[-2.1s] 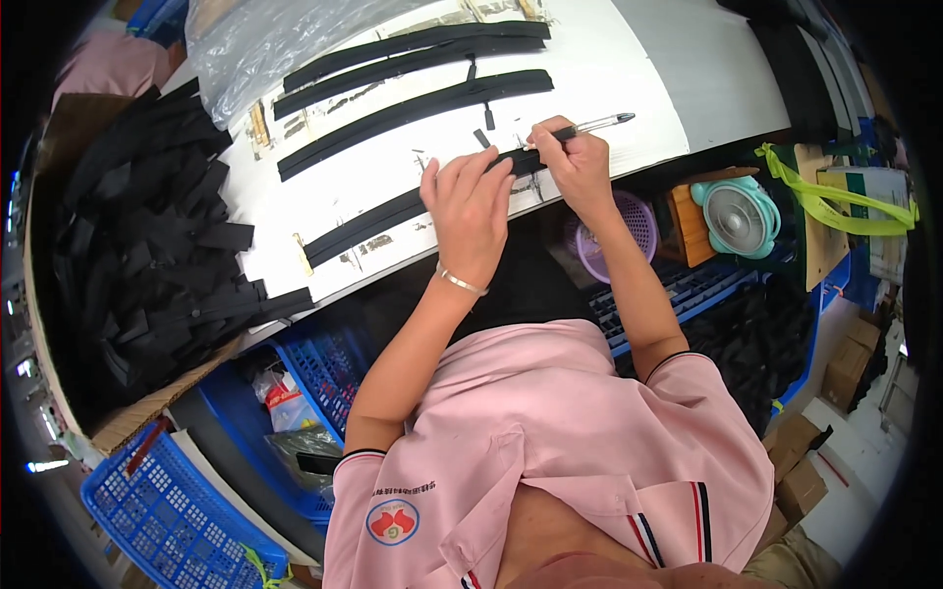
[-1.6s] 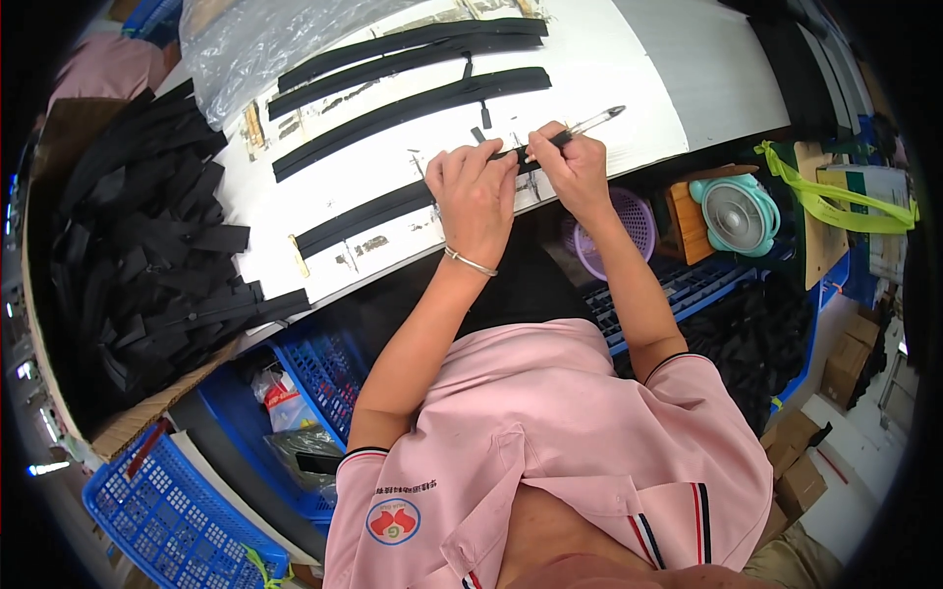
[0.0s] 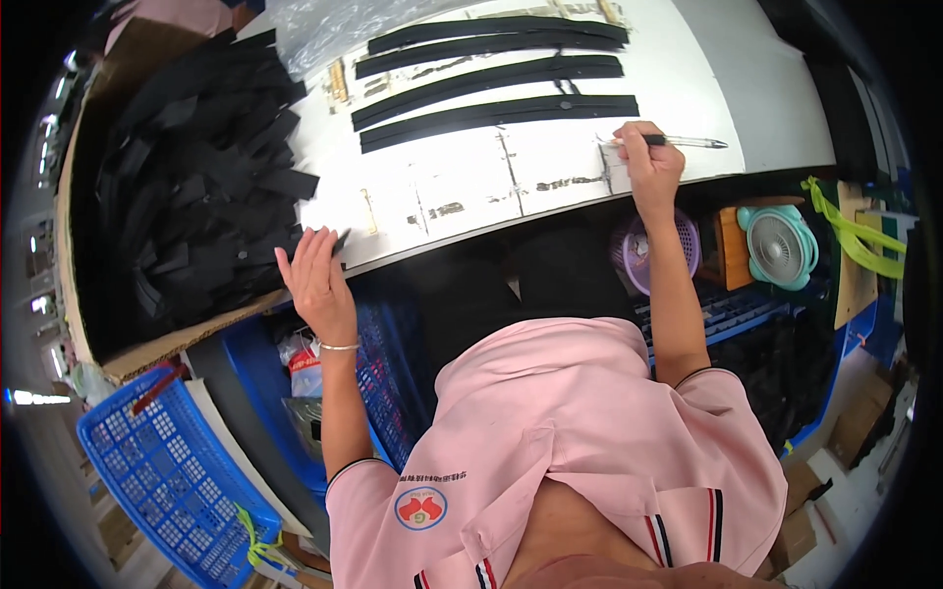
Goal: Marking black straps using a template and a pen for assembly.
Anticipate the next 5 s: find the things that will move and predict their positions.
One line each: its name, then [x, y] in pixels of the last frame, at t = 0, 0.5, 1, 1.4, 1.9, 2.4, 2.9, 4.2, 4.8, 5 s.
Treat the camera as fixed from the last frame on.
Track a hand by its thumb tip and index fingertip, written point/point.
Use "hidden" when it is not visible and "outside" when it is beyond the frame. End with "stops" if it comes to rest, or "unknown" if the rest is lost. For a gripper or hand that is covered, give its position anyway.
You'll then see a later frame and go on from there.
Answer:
clear pen with black grip: [670, 141] [592, 214] [649, 210] [648, 201] [477, 162] [475, 163] [476, 165] [561, 146] [651, 124] [643, 122]
black zipper strap: [250, 265] [466, 180] [504, 168] stops
left hand: [340, 254]/[346, 233] [570, 186]/[567, 138] [478, 225]/[438, 177] [451, 230]/[401, 193] [456, 228]/[406, 193] unknown
right hand: [628, 126]/[616, 130] [587, 180]/[584, 149] [629, 184]/[640, 141] [618, 160]/[627, 120] [430, 174]/[431, 172] [435, 183]/[434, 182] [444, 193]/[445, 198] [521, 156]/[525, 166] [614, 119]/[603, 132] [605, 119]/[598, 129]

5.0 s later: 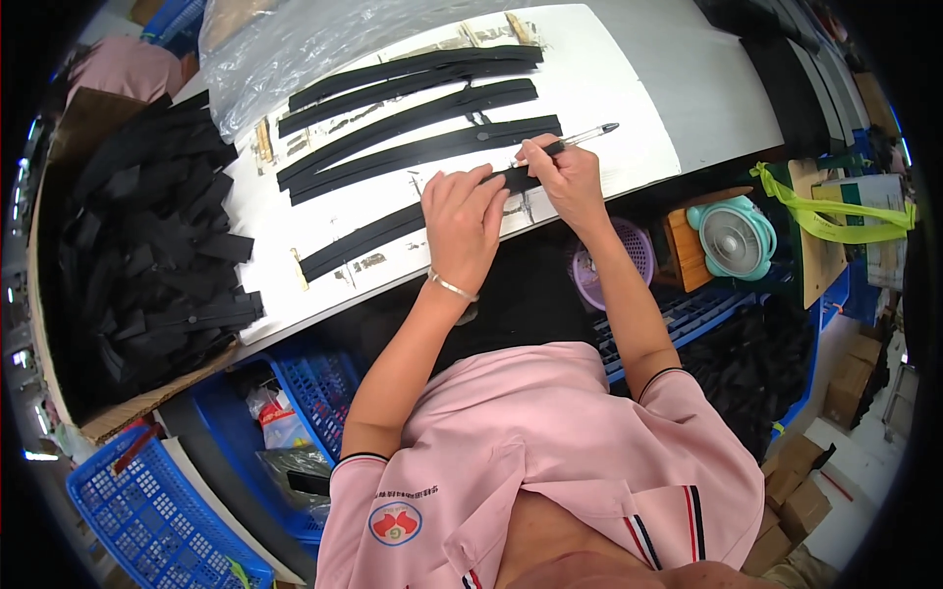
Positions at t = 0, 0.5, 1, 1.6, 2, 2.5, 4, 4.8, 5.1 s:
clear pen with black grip: [566, 143] [560, 148] [556, 148] [599, 149] [601, 145] [596, 146] [564, 223] stops
black zipper strap: [405, 121] [405, 121] [405, 121] [401, 87] [405, 89] [405, 89] [405, 89] hidden hidden
black zipper strap: [421, 150] [421, 150] [421, 150] [419, 97] [420, 98] [420, 98] [420, 98] hidden hidden
black zipper strap: [427, 214] [427, 214] [427, 214] [404, 136] [398, 116] stops
black zipper strap: hidden hidden hidden hidden hidden [188, 251] [432, 175] [424, 157] [428, 161]
black zipper strap: hidden hidden hidden hidden hidden hidden [291, 226] [241, 210] [228, 212]
left hand: [501, 194]/[497, 179] [507, 190]/[506, 182] [504, 189]/[501, 179] [413, 136]/[431, 87] [236, 246]/[237, 235] [221, 255]/[229, 234] [317, 197]/[311, 169] [283, 200]/[269, 192] [317, 180]/[311, 138]
right hand: [525, 146]/[521, 157] [522, 151]/[520, 159] [520, 164]/[524, 172] [558, 145]/[546, 156] [557, 143]/[545, 155] [551, 146]/[540, 157] [556, 191]/[548, 172] [567, 184]/[551, 165] [569, 187]/[554, 168]

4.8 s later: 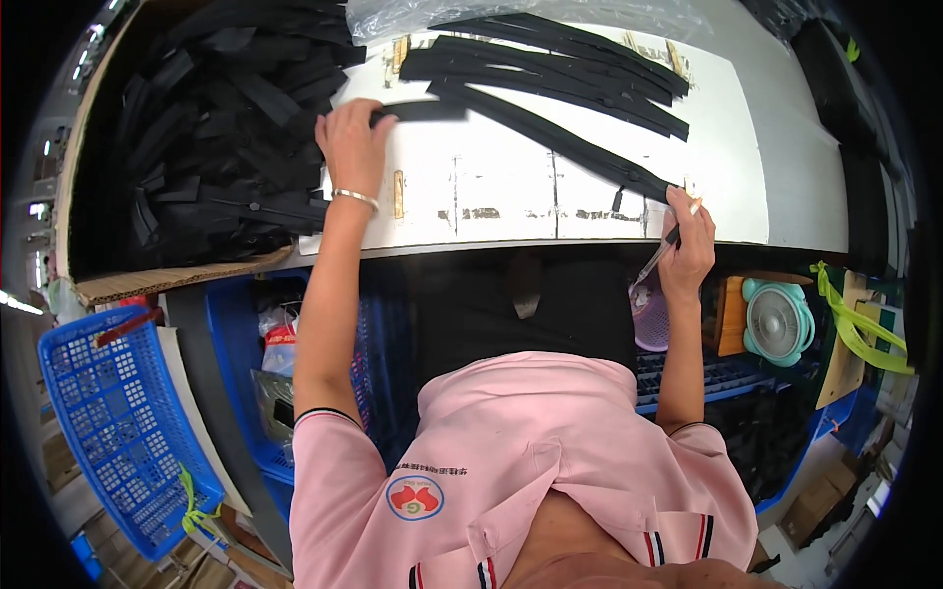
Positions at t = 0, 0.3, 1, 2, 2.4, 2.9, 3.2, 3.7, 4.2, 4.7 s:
clear pen with black grip: [666, 244] [666, 249] [664, 250] [685, 225] [524, 169] [517, 175] [520, 173] [625, 169] [613, 168] [600, 169]
black zipper strap: [557, 137] [558, 142] [560, 213] [546, 186] stops
black zipper strap: [351, 115] [351, 105] [407, 149] stops
left hand: [395, 123]/[384, 110] [448, 114]/[463, 71] [525, 259]/[526, 202] [483, 243]/[456, 194] [491, 241]/[456, 189] [492, 244]/[454, 190] unknown
right hand: [674, 214]/[670, 191] [675, 217]/[671, 195] [674, 217]/[672, 194] [654, 191]/[656, 162] [478, 170]/[482, 168] [473, 174]/[477, 174] [478, 191]/[484, 193] [574, 160]/[573, 164] [572, 164]/[572, 167] [568, 179]/[568, 186]

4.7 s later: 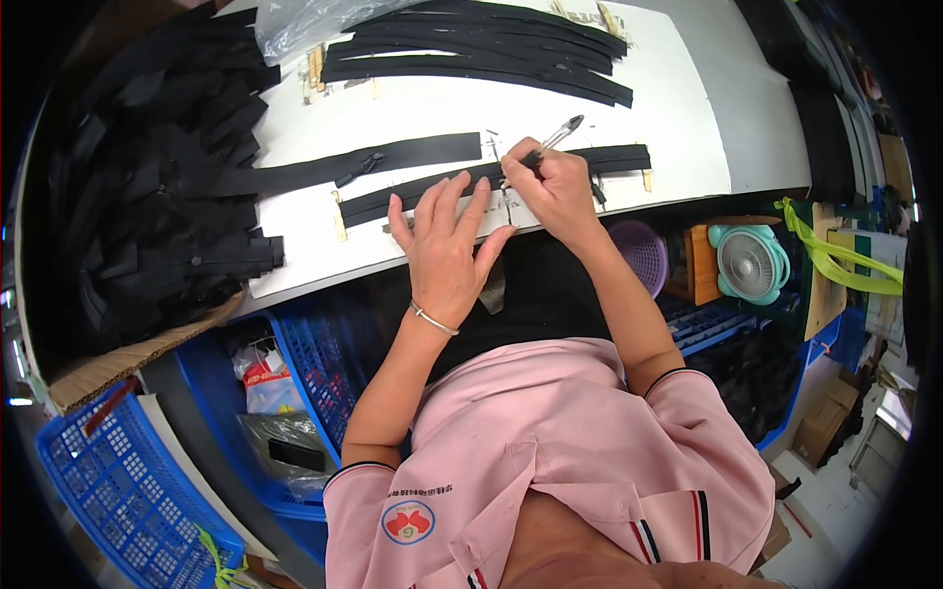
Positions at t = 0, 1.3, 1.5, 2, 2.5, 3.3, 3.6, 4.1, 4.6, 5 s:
clear pen with black grip: [542, 149] [629, 139] [636, 142] [638, 143] [602, 179] [624, 218] [644, 206] [631, 180] [465, 167] [459, 171]
black zipper strap: [494, 175] [494, 175] [494, 175] [494, 175] [488, 155] [490, 89] stops
black zipper strap: [340, 166] [340, 166] [340, 166] [340, 166] [308, 171] [475, 185] [486, 178] stops
left hand: [506, 232]/[485, 188] [578, 173]/[577, 161] [578, 172]/[576, 161] [562, 169]/[567, 150] [396, 149]/[394, 131] [514, 194]/[521, 168] [437, 238]/[414, 194] [418, 242]/[384, 198] [427, 240]/[388, 200] [427, 240]/[387, 199]
right hand: [510, 165]/[511, 172] [596, 136]/[595, 142] [601, 138]/[598, 146] [603, 148]/[597, 159] [561, 165]/[580, 140] [598, 205]/[613, 172] [620, 196]/[630, 166] [568, 162]/[553, 143] [415, 179]/[418, 180] [414, 184]/[420, 188]

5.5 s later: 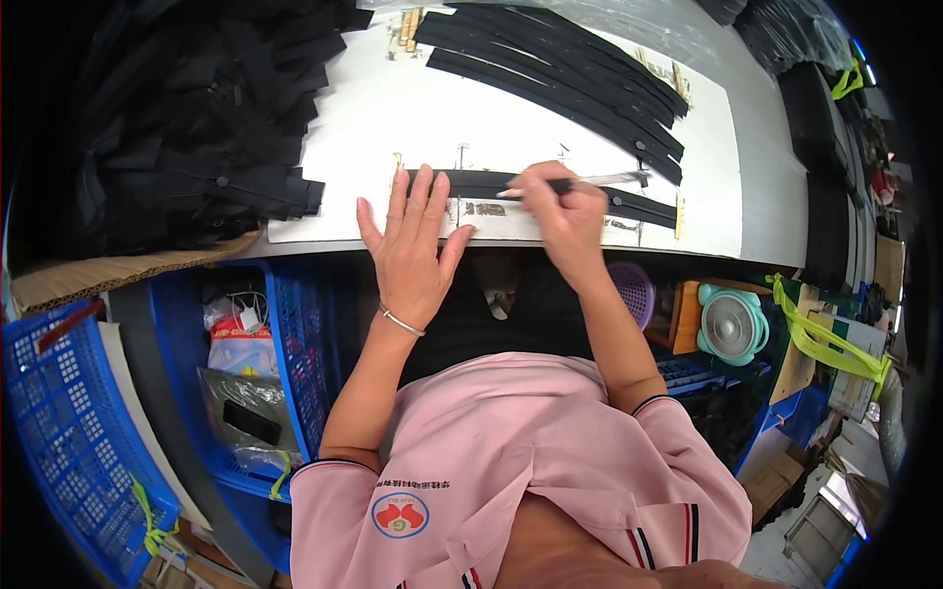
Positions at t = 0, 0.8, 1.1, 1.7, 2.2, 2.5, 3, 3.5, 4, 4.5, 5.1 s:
clear pen with black grip: [575, 184] [614, 184] [607, 184] [591, 182] [698, 201] [690, 205] [675, 205] [677, 207] [697, 218] [698, 220] [666, 276]
left hand: [464, 229]/[443, 179] [546, 245]/[541, 199] [538, 243]/[539, 202] [527, 238]/[533, 201] [525, 239]/[530, 202] [596, 223]/[606, 202] [620, 213]/[624, 206] [619, 211]/[624, 204] [653, 251]/[668, 240] [672, 487]/[671, 471] [610, 278]/[622, 256]
right hand: [524, 175]/[518, 183] [578, 169]/[573, 176] [572, 179]/[569, 190] [572, 184]/[568, 195] [672, 184]/[657, 187] [661, 186]/[649, 191] [649, 189]/[642, 191] [647, 197]/[642, 204] [664, 200]/[653, 204] [665, 198]/[671, 185] [626, 282]/[630, 260]

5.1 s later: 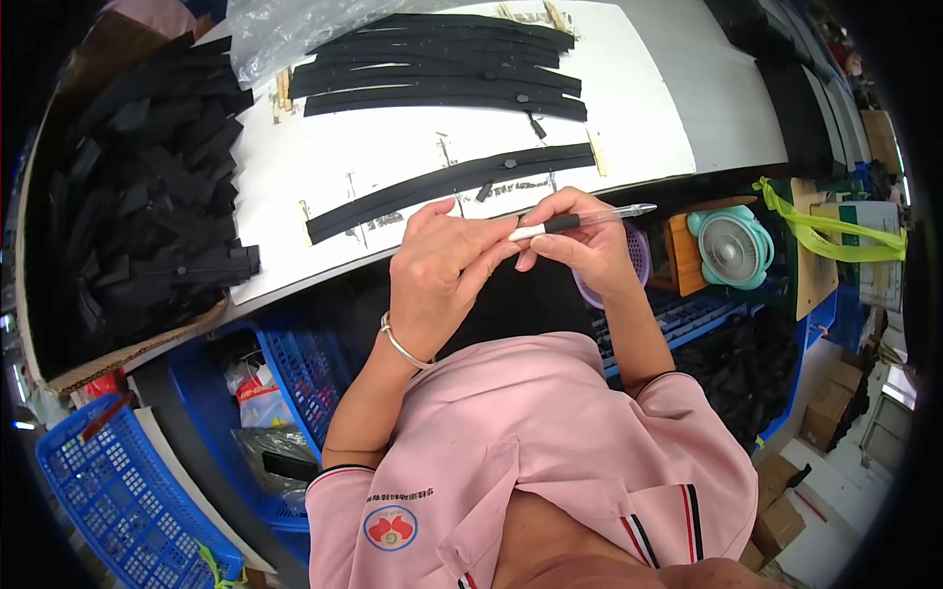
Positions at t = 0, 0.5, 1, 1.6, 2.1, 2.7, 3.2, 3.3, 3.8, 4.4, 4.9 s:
clear pen with black grip: [575, 221] [561, 239] [568, 226] [554, 86] [582, 124] [547, 175] [558, 190] [597, 193] [611, 186] [448, 155] [436, 154]
black zipper strap: [448, 180] [448, 180] [448, 180] [423, 76] stops
black zipper strap: [155, 274] [155, 274] [155, 274] [155, 274] [155, 278] [348, 174] [406, 167] [433, 161] [438, 178] [425, 179] [425, 179]
left hand: [508, 245]/[510, 219] [504, 260]/[503, 244] [518, 253]/[513, 235] [403, 180]/[397, 141] [231, 272]/[231, 265] [485, 191]/[490, 156] [427, 227]/[397, 179] [428, 228]/[393, 177] [413, 252]/[360, 205] stops
right hand: [534, 242]/[531, 219] [557, 242]/[549, 233] [537, 232]/[524, 217] [531, 91]/[519, 80] [559, 122]/[547, 112] [524, 176]/[516, 156] [538, 196]/[536, 167] [570, 186]/[567, 160] [594, 173]/[584, 155] [422, 161]/[410, 156] [390, 174]/[392, 167]

